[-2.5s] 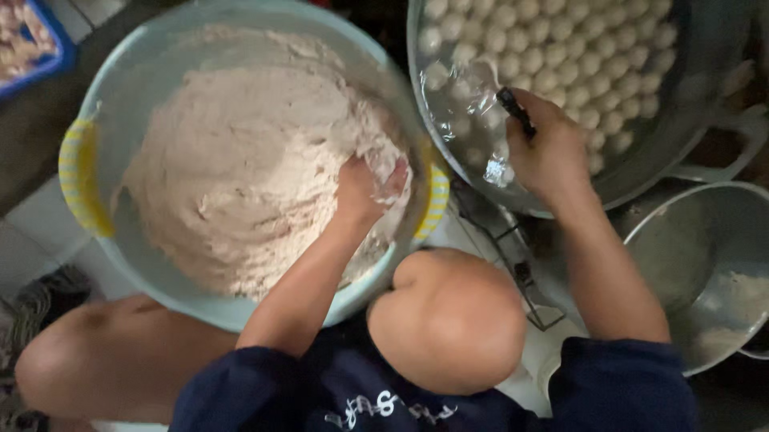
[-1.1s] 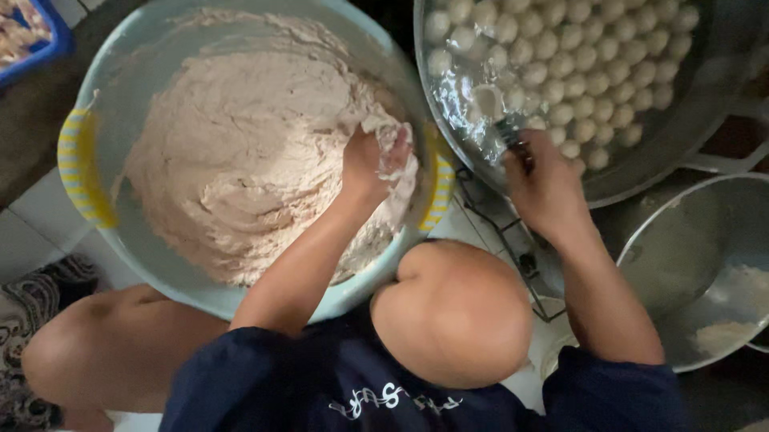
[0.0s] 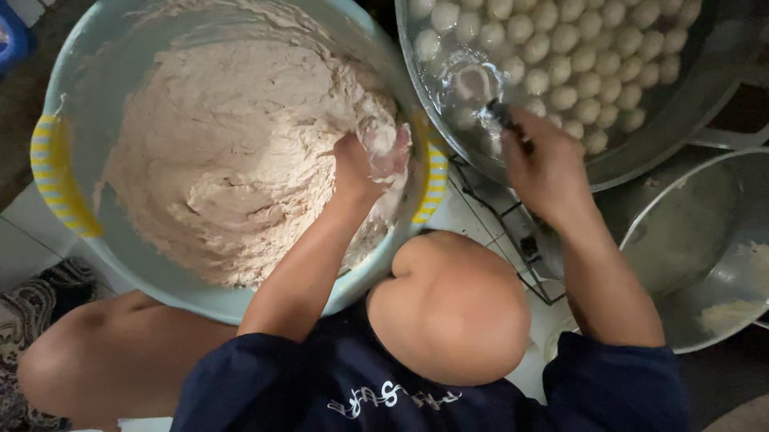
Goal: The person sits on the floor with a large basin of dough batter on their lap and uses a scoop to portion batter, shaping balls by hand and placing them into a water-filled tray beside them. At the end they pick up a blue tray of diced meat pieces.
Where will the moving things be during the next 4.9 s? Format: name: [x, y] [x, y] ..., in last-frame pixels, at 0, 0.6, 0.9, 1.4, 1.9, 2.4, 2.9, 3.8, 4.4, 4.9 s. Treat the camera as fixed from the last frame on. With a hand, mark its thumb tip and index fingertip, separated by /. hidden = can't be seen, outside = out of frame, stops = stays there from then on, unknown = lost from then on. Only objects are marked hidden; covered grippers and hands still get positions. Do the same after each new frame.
small white scoop with black handle: [495, 110] [450, 148] [510, 101] [431, 163] [480, 85] [543, 123] [586, 211] [544, 180] [514, 110] [443, 150]
left hand: [402, 130]/[388, 129] [406, 156]/[381, 148] [409, 136]/[392, 121] [415, 162]/[407, 145] [404, 149]/[386, 141] [335, 104]/[321, 94] [134, 1]/[131, 4] [235, 234]/[209, 230] [353, 152]/[325, 145] [401, 146]/[381, 139]
right hand: [501, 138]/[503, 110] [469, 173]/[464, 142] [519, 131]/[518, 98] [452, 190]/[439, 153] [490, 119]/[502, 88] [541, 161]/[547, 139] [569, 237]/[578, 218] [535, 206]/[536, 198] [532, 125]/[532, 103] [462, 177]/[462, 157]

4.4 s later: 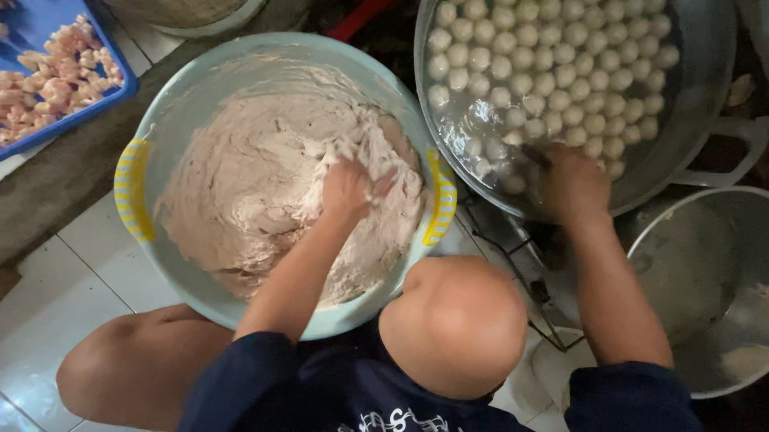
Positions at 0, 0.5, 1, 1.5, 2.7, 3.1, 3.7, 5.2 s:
small white scoop with black handle: [529, 154] [463, 181] [442, 190] [486, 163] [460, 177] [507, 162] [486, 170] [497, 153]
left hand: [382, 185]/[358, 179] [425, 177]/[408, 171] [418, 191]/[407, 170] [423, 166]/[409, 169] [436, 173]/[423, 162] [408, 178]/[391, 170] [350, 158]/[327, 150] [376, 168]/[355, 147]
right hand: [545, 167]/[545, 149] [479, 204]/[480, 188] [462, 212]/[450, 188] [497, 188]/[494, 167] [471, 201]/[470, 174] [509, 186]/[519, 155] [477, 210]/[495, 181] [500, 184]/[511, 161]

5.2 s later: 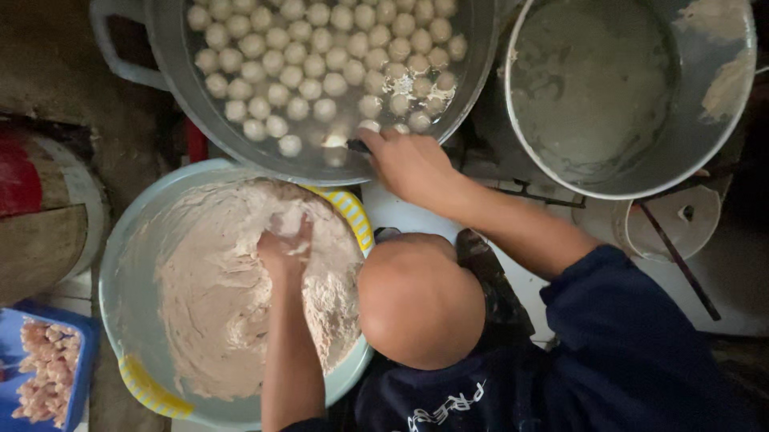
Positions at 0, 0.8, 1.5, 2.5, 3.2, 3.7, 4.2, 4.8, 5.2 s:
small white scoop with black handle: [350, 144] [327, 185] [310, 170] [313, 169] [372, 129] [376, 118] [360, 190] [379, 118] [364, 185]
left hand: [305, 222]/[277, 221] [334, 222]/[323, 212] [268, 214]/[275, 212] [296, 220]/[279, 223] [310, 225]/[297, 231] [348, 190]/[337, 198] [362, 197]/[349, 194] [345, 187]/[341, 195] [367, 192]/[354, 191]
right hand: [376, 163]/[367, 138] [351, 208]/[337, 183] [339, 202]/[329, 173] [343, 199]/[331, 173] [391, 144]/[387, 129] [400, 130]/[389, 113] [387, 195]/[371, 180] [403, 126]/[380, 106] [389, 194]/[367, 174]

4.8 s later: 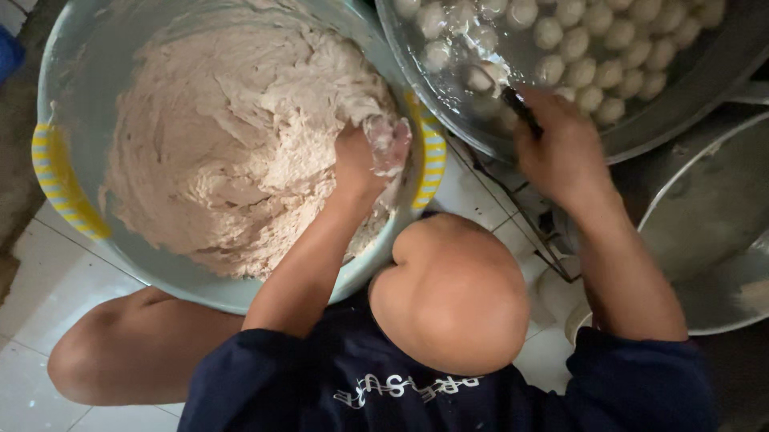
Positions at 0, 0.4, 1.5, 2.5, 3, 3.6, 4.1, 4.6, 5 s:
small white scoop with black handle: [507, 95] [439, 150] [435, 154] [454, 125] [456, 119] [433, 136] [484, 90] [433, 137] [460, 95]
left hand: [405, 127]/[393, 130] [423, 150]/[411, 139] [416, 148]/[402, 139] [415, 121]/[398, 114] [405, 127]/[384, 116] [416, 129]/[404, 120] [409, 122]/[394, 110] [420, 135]/[408, 128] [397, 133]/[373, 102]
right hand: [523, 124]/[520, 85] [458, 180]/[450, 142] [457, 178]/[442, 148] [476, 155]/[474, 133] [475, 150]/[471, 115] [447, 163]/[443, 126] [498, 124]/[494, 82] [451, 165]/[443, 130] [481, 121]/[474, 94]

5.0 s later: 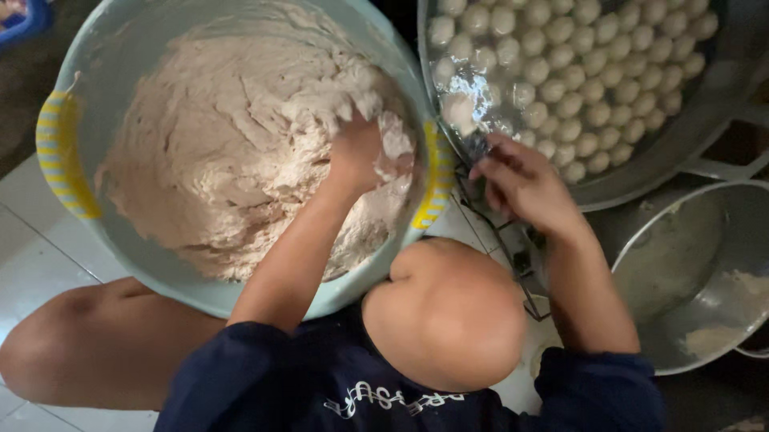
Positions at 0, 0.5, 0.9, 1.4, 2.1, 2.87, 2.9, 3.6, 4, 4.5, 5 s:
small white scoop with black handle: [472, 139] [510, 111] [439, 172] [502, 128] [449, 159] [455, 162] [452, 163] [485, 131] [444, 164] [479, 140] [449, 168]
left hand: [405, 163]/[386, 131] [422, 142]/[407, 148] [421, 168]/[408, 156] [417, 148]/[406, 148] [375, 154]/[352, 132] [422, 149]/[407, 147] [423, 151]/[408, 147] [414, 145]/[400, 135] [421, 160]/[412, 152] [413, 153]/[387, 138] [426, 165]/[416, 157]
right hand: [489, 165]/[483, 141] [514, 145]/[518, 122] [452, 195]/[453, 165] [512, 150]/[511, 112] [465, 188]/[460, 161] [477, 185]/[477, 159] [471, 190]/[470, 163] [497, 158]/[498, 124] [460, 194]/[460, 160] [488, 168]/[493, 132] [459, 196]/[461, 160]

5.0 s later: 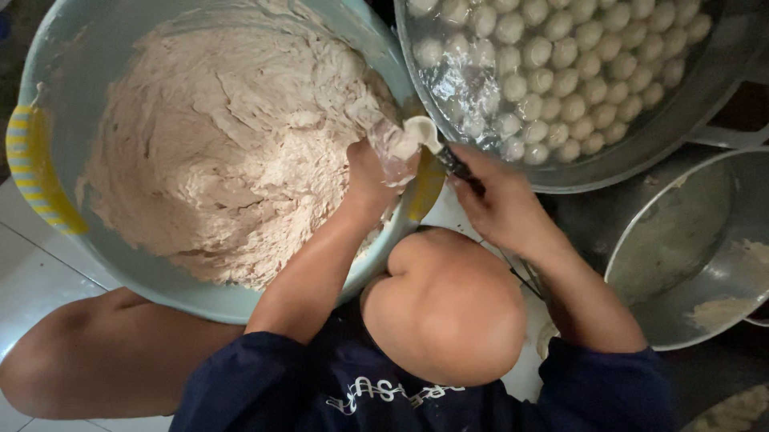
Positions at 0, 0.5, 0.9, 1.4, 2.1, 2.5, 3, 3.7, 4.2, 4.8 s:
small white scoop with black handle: [441, 151] [466, 118] [503, 87] [429, 163] [475, 134] [435, 165] [495, 122] [446, 140] [484, 72] [429, 162]
left hand: [418, 149]/[408, 142] [395, 164]/[374, 119] [408, 129]/[394, 137] [415, 159]/[400, 144] [415, 136]/[400, 134] [415, 161]/[394, 148] [410, 135]/[397, 140] [359, 136]/[346, 122] [406, 140]/[394, 134] [410, 152]/[399, 138]
right hand: [454, 180]/[453, 142] [477, 149]/[476, 113] [508, 116]/[516, 86] [451, 187]/[440, 160] [489, 161]/[487, 129] [457, 188]/[442, 164] [504, 147]/[506, 118] [463, 168]/[455, 137] [497, 110]/[500, 74] [448, 187]/[441, 164]

